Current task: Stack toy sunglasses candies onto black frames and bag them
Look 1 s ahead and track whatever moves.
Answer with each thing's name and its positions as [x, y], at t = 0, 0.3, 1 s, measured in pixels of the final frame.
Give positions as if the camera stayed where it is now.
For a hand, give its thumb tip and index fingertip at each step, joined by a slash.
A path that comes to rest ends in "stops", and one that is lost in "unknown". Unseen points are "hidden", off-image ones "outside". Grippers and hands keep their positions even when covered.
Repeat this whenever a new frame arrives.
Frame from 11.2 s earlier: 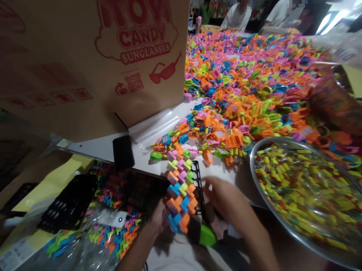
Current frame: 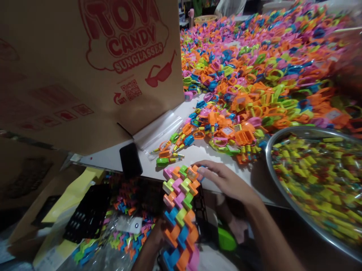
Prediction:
black frame stacked with colorful toy sunglasses candies: [182, 217] [196, 202] [212, 183]
right hand: [199, 169]/[192, 168] [213, 158]/[204, 158] [225, 145]/[218, 144]

